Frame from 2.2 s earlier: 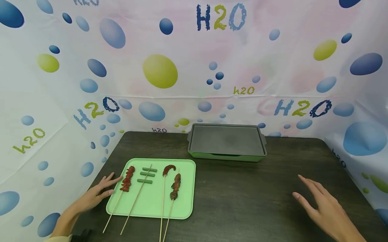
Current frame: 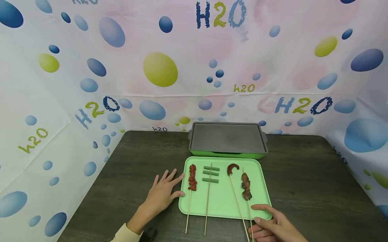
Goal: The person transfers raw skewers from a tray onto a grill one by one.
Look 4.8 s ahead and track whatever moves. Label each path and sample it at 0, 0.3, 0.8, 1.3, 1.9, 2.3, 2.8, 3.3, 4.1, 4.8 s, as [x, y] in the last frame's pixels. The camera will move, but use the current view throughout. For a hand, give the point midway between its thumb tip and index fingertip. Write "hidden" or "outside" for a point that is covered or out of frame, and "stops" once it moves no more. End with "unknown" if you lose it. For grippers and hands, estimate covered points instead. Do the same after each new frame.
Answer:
brown meat skewer: [247, 191] [247, 191] [250, 191] [251, 189] [255, 181] [245, 173] [229, 160] [214, 142] [207, 133] [205, 136]
left hand: [183, 185] [185, 184] [186, 180] [186, 176] stops
right hand: [251, 216] [252, 218] [252, 220] [254, 218] [257, 210] [249, 201] [231, 185] [214, 165] [206, 151] [204, 152]

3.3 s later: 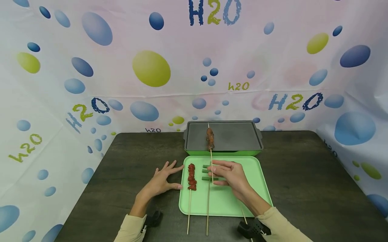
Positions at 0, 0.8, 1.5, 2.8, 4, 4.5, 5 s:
brown meat skewer: [210, 143] [203, 133] stops
right hand: [211, 165] [202, 151] [200, 152] [234, 189] [249, 222] [244, 223] [244, 222]

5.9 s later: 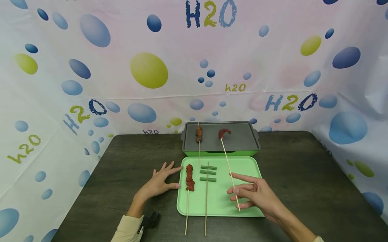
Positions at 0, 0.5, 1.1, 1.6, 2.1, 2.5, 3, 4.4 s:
curved octopus tentacle skewer: [221, 138] [215, 130] stops
right hand: [232, 183] [224, 168] [217, 161] [219, 161] [224, 171] [218, 188] [212, 189] [206, 189]

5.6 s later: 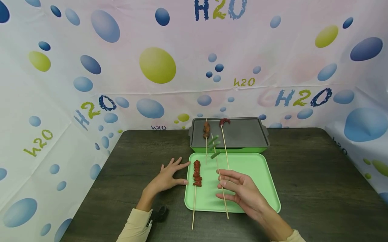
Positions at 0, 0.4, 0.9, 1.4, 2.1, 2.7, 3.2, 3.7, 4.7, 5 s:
green bean skewer: [215, 149] [233, 136] [233, 135] [237, 132] [242, 128] stops
right hand: [219, 176] [234, 163] [241, 162] [243, 161] [246, 151] [249, 148] [247, 147] [251, 156] [238, 189] [228, 200]

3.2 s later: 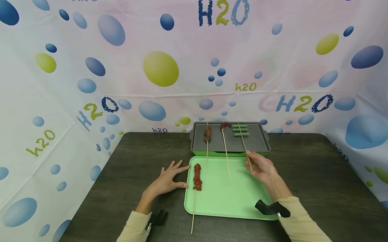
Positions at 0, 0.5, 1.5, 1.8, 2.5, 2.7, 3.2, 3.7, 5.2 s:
red meat skewer: [198, 182] [198, 182] [198, 182] [198, 182] [198, 182] [198, 182] [200, 180] [199, 177] [218, 147]
right hand: [248, 151] [252, 160] [239, 193] [228, 204] [204, 209] [198, 210] [194, 207] [196, 204] [222, 179]

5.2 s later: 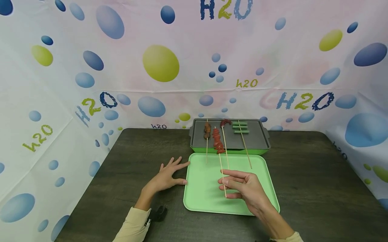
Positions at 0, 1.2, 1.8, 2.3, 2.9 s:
red meat skewer: [218, 144] [254, 130] [258, 130] stops
right hand: [222, 176] [257, 155] [260, 153] stops

